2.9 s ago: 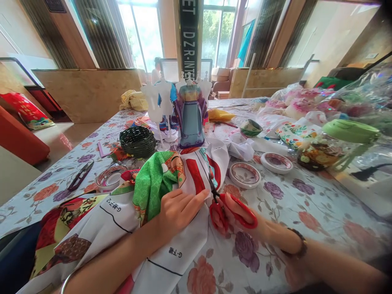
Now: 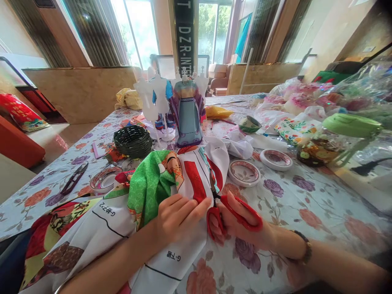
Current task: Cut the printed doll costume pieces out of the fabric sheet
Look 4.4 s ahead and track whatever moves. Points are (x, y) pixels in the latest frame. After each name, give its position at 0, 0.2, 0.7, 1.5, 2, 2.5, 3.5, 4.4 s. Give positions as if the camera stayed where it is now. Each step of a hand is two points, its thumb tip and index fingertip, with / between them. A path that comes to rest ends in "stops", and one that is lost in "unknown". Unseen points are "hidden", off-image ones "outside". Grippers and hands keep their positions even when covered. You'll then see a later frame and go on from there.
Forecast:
red-handled scissors: (219, 204) (220, 204) (226, 210) (219, 212) (219, 211) (220, 210) (224, 218) (222, 214)
left hand: (203, 206)/(210, 199) (202, 205)/(211, 199) (203, 204)/(210, 201) (204, 204)/(210, 206) (204, 207)/(210, 207) (206, 210)/(212, 209) (201, 201)/(208, 203) (199, 200)/(207, 192)
right hand: (227, 190)/(222, 231) (228, 192)/(224, 232) (232, 194)/(233, 235) (226, 201)/(216, 244) (225, 201)/(215, 241) (226, 203)/(219, 241) (225, 205)/(231, 246) (226, 209)/(224, 243)

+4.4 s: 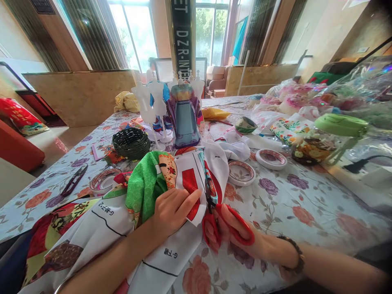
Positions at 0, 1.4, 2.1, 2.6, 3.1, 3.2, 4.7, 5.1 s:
left hand: (194, 199)/(202, 191) (205, 198)/(204, 186) (199, 198)/(203, 198) (198, 197)/(203, 197) (201, 199)/(205, 200) (201, 199)/(205, 198) (202, 202)/(205, 203) (202, 204)/(204, 204)
right hand: (219, 206)/(217, 239) (222, 198)/(218, 236) (223, 203)/(218, 235) (221, 207)/(226, 239) (225, 203)/(220, 238) (227, 203)/(213, 236) (222, 222)/(209, 247) (226, 215)/(214, 240)

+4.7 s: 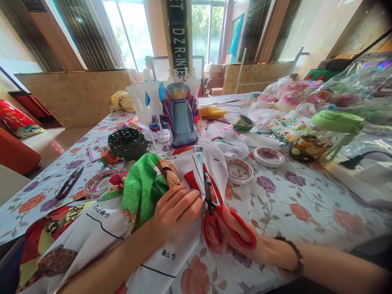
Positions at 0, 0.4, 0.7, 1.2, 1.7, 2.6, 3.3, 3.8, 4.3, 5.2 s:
left hand: (199, 202)/(202, 203) (199, 204)/(201, 204) (200, 204)/(203, 204) (199, 203)/(203, 204) (201, 207)/(203, 207) (200, 207)/(204, 208) (200, 204)/(202, 207) (200, 204)/(202, 208) (185, 194)/(196, 192) (196, 210)/(207, 207)
right hand: (220, 222)/(207, 247) (223, 214)/(212, 240) unknown

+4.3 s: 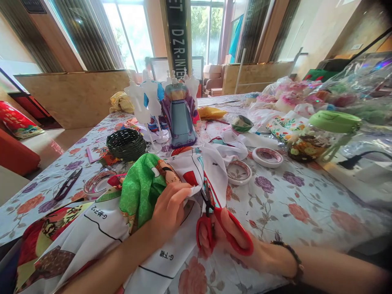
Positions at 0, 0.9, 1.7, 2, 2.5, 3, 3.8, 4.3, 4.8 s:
red-handled scissors: (213, 214) (212, 214) (215, 215) (216, 217) (211, 216) (213, 215) hidden hidden (218, 208)
left hand: (183, 195)/(194, 193) (194, 211)/(205, 208) (195, 211)/(203, 209) (192, 211)/(202, 208) (194, 218)/(203, 218) (195, 218)/(201, 219) unknown
right hand: (223, 206)/(212, 250) (218, 204)/(207, 243) (228, 202)/(211, 240) (218, 206)/(221, 247) (218, 203)/(207, 246) (223, 202)/(212, 242) unknown

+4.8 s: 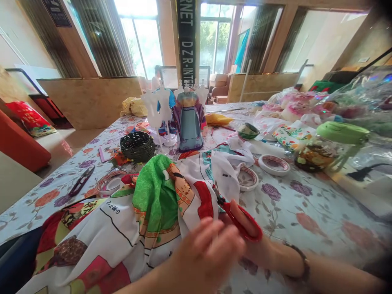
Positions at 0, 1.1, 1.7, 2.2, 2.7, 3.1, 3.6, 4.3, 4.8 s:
red-handled scissors: (227, 209) (219, 215) (222, 215) (225, 216) (220, 215) (221, 215) (224, 213) (221, 213) (221, 215)
left hand: (226, 254)/(236, 234) (200, 196)/(205, 200) (199, 199)/(208, 202) (199, 198)/(208, 204) (199, 201)/(208, 208) (199, 201)/(208, 208) (198, 200)/(208, 207) (198, 201)/(205, 208) (201, 206)/(209, 214)
right hand: (234, 232)/(211, 234) (225, 204)/(217, 244) (230, 200)/(221, 245) (233, 202)/(231, 247) (229, 202)/(217, 245) (227, 207)/(219, 246) (234, 203)/(226, 247) (229, 204)/(219, 241) (226, 203)/(224, 245)

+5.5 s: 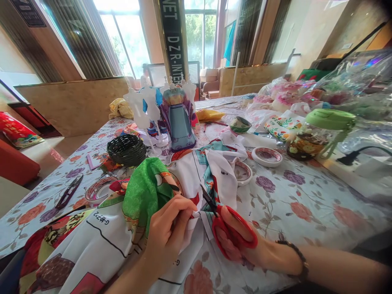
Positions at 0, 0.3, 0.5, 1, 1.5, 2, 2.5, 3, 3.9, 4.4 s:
left hand: (190, 207)/(197, 215) (190, 210)/(198, 218) (189, 212)/(197, 218) (185, 216)/(196, 220) (188, 226)/(202, 229) (188, 224)/(201, 227) (189, 226)/(201, 228) (186, 218)/(199, 224) (187, 217)/(197, 223) (183, 198)/(190, 203)
right hand: (217, 202)/(225, 242) (218, 204)/(216, 252) (218, 200)/(216, 248) (217, 206)/(213, 252) (215, 209)/(214, 249) (217, 207)/(213, 245) (223, 206)/(224, 251) (218, 205)/(218, 248) (219, 201)/(220, 248) (212, 207)/(225, 249)

